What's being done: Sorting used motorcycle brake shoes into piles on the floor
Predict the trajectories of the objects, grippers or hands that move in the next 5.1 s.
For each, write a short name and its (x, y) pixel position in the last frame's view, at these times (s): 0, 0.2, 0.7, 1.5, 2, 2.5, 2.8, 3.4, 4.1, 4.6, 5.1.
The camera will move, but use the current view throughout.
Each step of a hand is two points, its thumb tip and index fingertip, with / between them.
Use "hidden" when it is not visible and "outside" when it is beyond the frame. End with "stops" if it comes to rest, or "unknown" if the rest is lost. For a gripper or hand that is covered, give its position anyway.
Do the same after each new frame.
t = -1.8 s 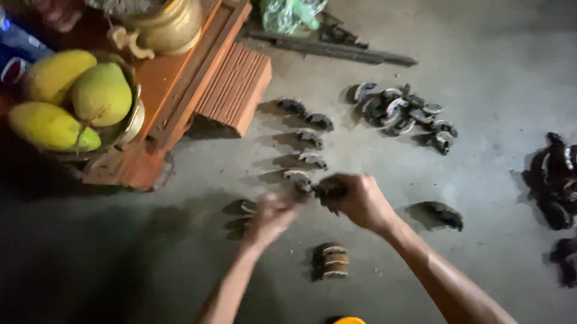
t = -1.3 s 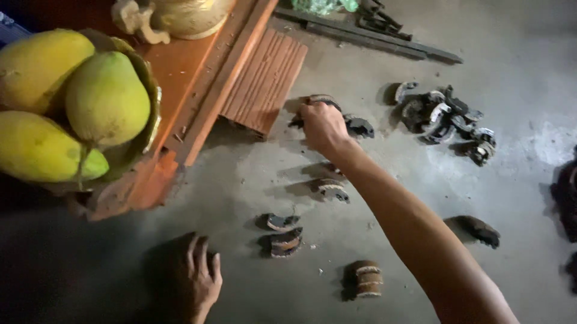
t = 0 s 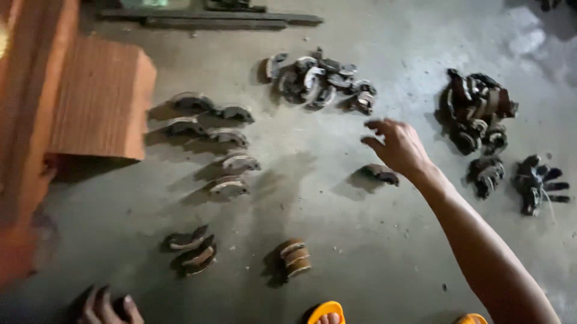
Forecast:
dark curved brake shoe: (380, 174) (380, 174) (356, 166) (144, 153) (146, 156) (144, 161) (139, 157) (142, 155) (148, 157) (220, 194) (220, 194)
left hand: (127, 296)/(112, 293) (127, 296)/(112, 293) (129, 292)/(111, 284) (119, 301)/(100, 292) (121, 303)/(100, 296) (115, 302)/(96, 296) (116, 302)/(96, 294) (117, 305)/(97, 296) (129, 307)/(112, 299) unknown
right hand: (362, 142)/(364, 127) (372, 183)/(371, 155) (351, 173)/(349, 164) (153, 152)/(151, 147) (165, 157)/(154, 146) (168, 159)/(154, 141) (165, 159)/(153, 149) (176, 159)/(167, 138) (185, 162)/(176, 139) (296, 200)/(298, 191) (428, 253)/(430, 247)

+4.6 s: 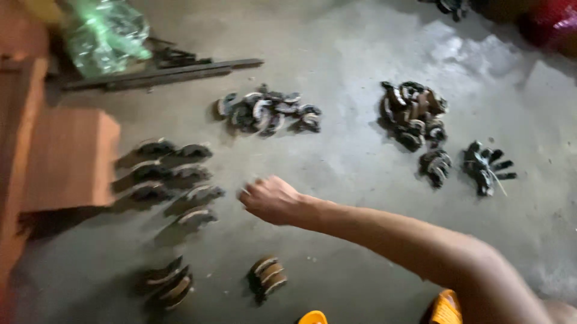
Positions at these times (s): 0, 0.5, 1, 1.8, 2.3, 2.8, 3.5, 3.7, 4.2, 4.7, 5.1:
brake shoe with pale rim: (437, 176) (437, 176) (437, 176) (439, 169) (436, 189) (392, 195) (399, 194) stops
brake shoe with pale rim: hidden (395, 157) (395, 157) (395, 157) (395, 157) (395, 157) (395, 157) (395, 157) (407, 154) (395, 160) (407, 158)
right hand: (250, 205)/(250, 196) (384, 229)/(385, 223) (419, 242)/(413, 237) (433, 174)/(440, 170) (438, 197)/(445, 195) (431, 165)/(437, 161) (419, 174)/(415, 167) (420, 171)/(420, 167) (428, 156)/(433, 146) (413, 157)/(411, 149) (431, 149)/(424, 151)

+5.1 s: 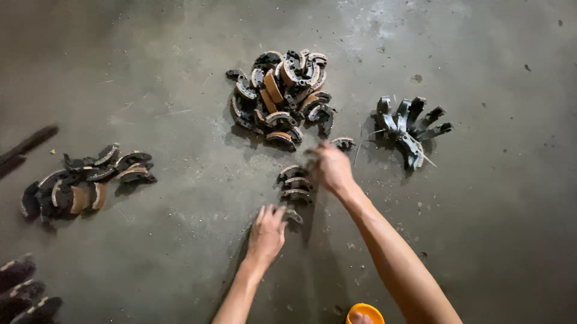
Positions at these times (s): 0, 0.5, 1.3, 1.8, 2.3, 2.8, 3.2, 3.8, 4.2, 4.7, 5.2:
brake shoe with pale rim: (291, 216) (268, 209) (270, 210) (354, 189) (369, 200) stops
brake shoe with pale rim: (296, 195) (296, 195) (295, 195) (295, 195) (340, 211) (335, 210) stops
brake shoe with pale rim: (297, 184) (297, 184) (297, 184) (297, 182) (340, 200) (333, 198) stops
brake shoe with pale rim: (293, 172) (293, 172) (293, 172) (293, 169) (334, 187) (327, 187) stops
brake shoe with pale rim: (343, 143) (345, 164) (284, 217) (369, 183) (385, 197) stops
brake shoe with tan lining: hidden (322, 120) (322, 120) (322, 120) (322, 120) (322, 120) (322, 120) (243, 196) (232, 208) (300, 143) (249, 200)
brake shoe with tan lining: (280, 140) (280, 140) (280, 140) (280, 140) (280, 140) (280, 140) (280, 140) (280, 140) (280, 140) (280, 140) (257, 183)
left hand: (286, 221)/(286, 209) (275, 202)/(278, 206) (269, 204)/(284, 219) (292, 206)/(284, 165) (340, 211)/(333, 180) (218, 238)/(235, 211) (200, 262)/(188, 213) (193, 268)/(184, 216) stops
right hand: (316, 151)/(312, 154) (329, 171)/(346, 165) (267, 231)/(278, 198) (361, 201)/(364, 176) (376, 212)/(384, 189) (385, 205)/(400, 186) (337, 146)/(348, 141) (238, 208)/(234, 191) (239, 209)/(236, 200) (295, 142)/(298, 129) (261, 170)/(260, 164)

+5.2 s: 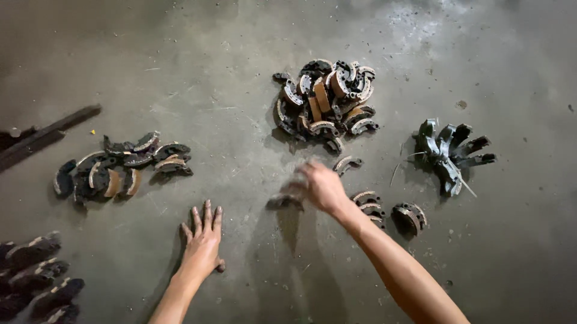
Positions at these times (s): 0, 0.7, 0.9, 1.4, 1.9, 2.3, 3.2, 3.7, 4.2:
brake shoe with tan lining: (284, 203) (272, 232) (272, 232) (272, 232) (272, 232) (272, 232) (272, 232) (277, 232) (284, 228)
brake shoe with tan lining: (296, 187) (268, 219) (268, 219) (268, 219) (268, 219) (268, 219) (268, 219) (276, 221) hidden
gray curved brake shoe: (347, 165) (347, 165) (347, 165) (347, 165) (347, 165) (352, 164) (361, 163) (325, 195) (299, 225)
dark curved brake shoe: (333, 144) (333, 144) (332, 152) (306, 193) (306, 193) (306, 193) (353, 168) (322, 198) (293, 226)
brake shoe with silver side: hidden (290, 138) (290, 138) (287, 141) (272, 136) (272, 136) (267, 153) (277, 205) hidden
gray curved brake shoe: hidden hidden hidden (305, 126) (307, 127) (331, 144) (338, 144) stops
left hand: (218, 266)/(218, 210) (221, 262)/(218, 210) (220, 264)/(218, 209) (222, 264)/(218, 211) (221, 265)/(218, 211) (218, 268)/(218, 211) (266, 167)/(263, 155) (262, 238)/(264, 214) (287, 206)/(286, 196)
right hand: (304, 175)/(304, 169) (290, 176)/(296, 172) (329, 152)/(339, 142) (286, 149)/(290, 138) (309, 138)/(324, 130) (330, 159)/(344, 147) (344, 170)/(360, 168) (319, 203)/(320, 199) (341, 158)/(349, 141)

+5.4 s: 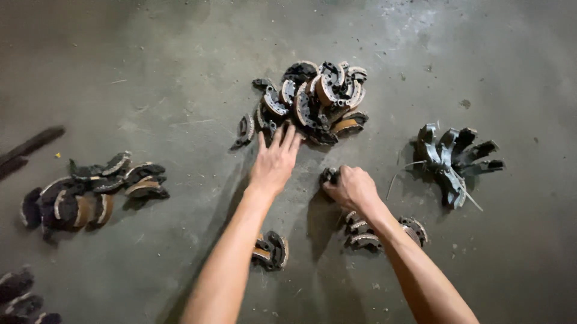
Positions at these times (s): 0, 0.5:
left hand: (291, 151)/(297, 137) (265, 140)/(263, 133)
right hand: (325, 187)/(344, 184) (322, 155)/(333, 138)

